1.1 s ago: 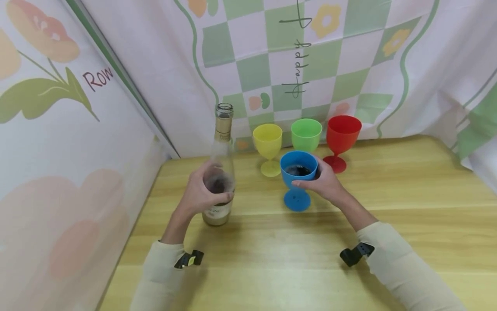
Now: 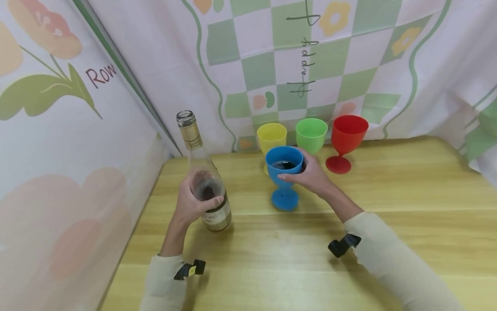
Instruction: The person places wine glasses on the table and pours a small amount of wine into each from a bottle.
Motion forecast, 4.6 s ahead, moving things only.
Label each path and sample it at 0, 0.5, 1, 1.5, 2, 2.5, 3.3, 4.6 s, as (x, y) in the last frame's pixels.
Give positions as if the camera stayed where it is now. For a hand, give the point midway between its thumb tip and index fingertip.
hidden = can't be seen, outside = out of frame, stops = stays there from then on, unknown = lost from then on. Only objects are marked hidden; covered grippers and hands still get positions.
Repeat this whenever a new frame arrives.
clear glass wine bottle: (204, 181) (204, 183) (202, 185) (203, 188) (200, 187) (200, 188) stops
blue plastic goblet: (284, 175) (253, 170) (238, 160) (232, 157) stops
left hand: (226, 185) (226, 188) (223, 189) (224, 191) stops
right hand: (292, 163) (259, 157) (245, 151) (240, 146) (241, 144) (242, 143) (246, 132) (285, 131)

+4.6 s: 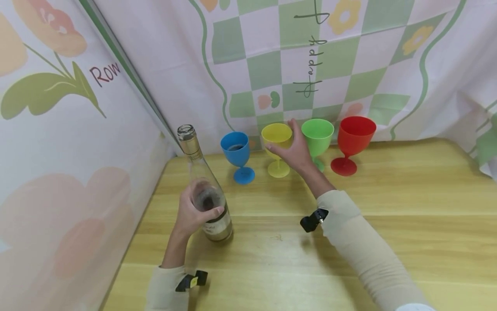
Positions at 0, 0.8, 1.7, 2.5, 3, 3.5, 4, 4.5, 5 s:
clear glass wine bottle: (206, 192) (208, 192) (210, 192) (210, 194) (210, 194) (210, 194) (211, 195) (212, 195) (215, 196)
yellow plastic goblet: (277, 148) (277, 148) (277, 148) (273, 137) (280, 143) (294, 158) (308, 171) (310, 180) (311, 181)
right hand: (290, 131) (287, 135) (285, 137) (280, 126) (287, 131) (302, 146) (315, 160) (318, 170) (320, 172)

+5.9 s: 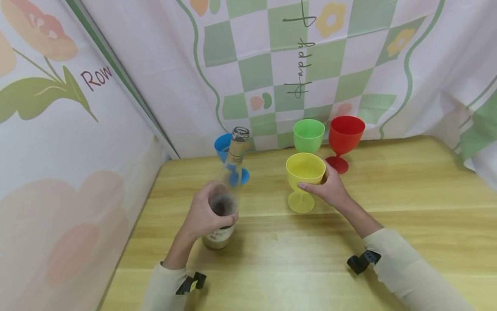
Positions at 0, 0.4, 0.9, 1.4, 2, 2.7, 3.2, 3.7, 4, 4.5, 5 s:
clear glass wine bottle: (225, 196) (231, 196) (236, 198) (238, 197) (237, 194) (234, 193) (233, 191) (231, 189) (229, 188) (228, 186) (227, 184)
left hand: (244, 203) (249, 200) (253, 201) (252, 202) (250, 199) (246, 200) (243, 197) (241, 197) (240, 195) (241, 192) (240, 191)

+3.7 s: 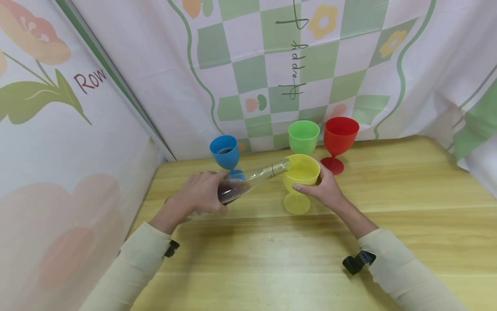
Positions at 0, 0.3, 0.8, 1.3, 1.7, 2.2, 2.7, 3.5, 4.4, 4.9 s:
clear glass wine bottle: (226, 191) (224, 190) (223, 188) (222, 186) (222, 184) stops

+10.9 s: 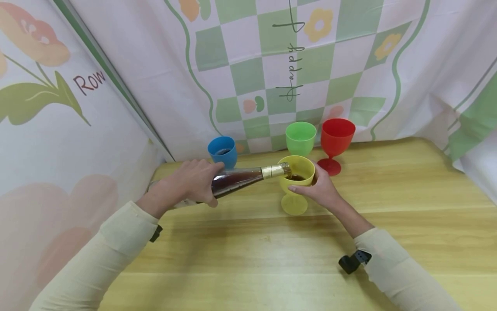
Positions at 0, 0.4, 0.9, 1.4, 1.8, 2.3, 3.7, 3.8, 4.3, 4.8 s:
left hand: (227, 190) (227, 190) (228, 190) (228, 191) (228, 191) (227, 193) (231, 192) (232, 191) (232, 184) (230, 178)

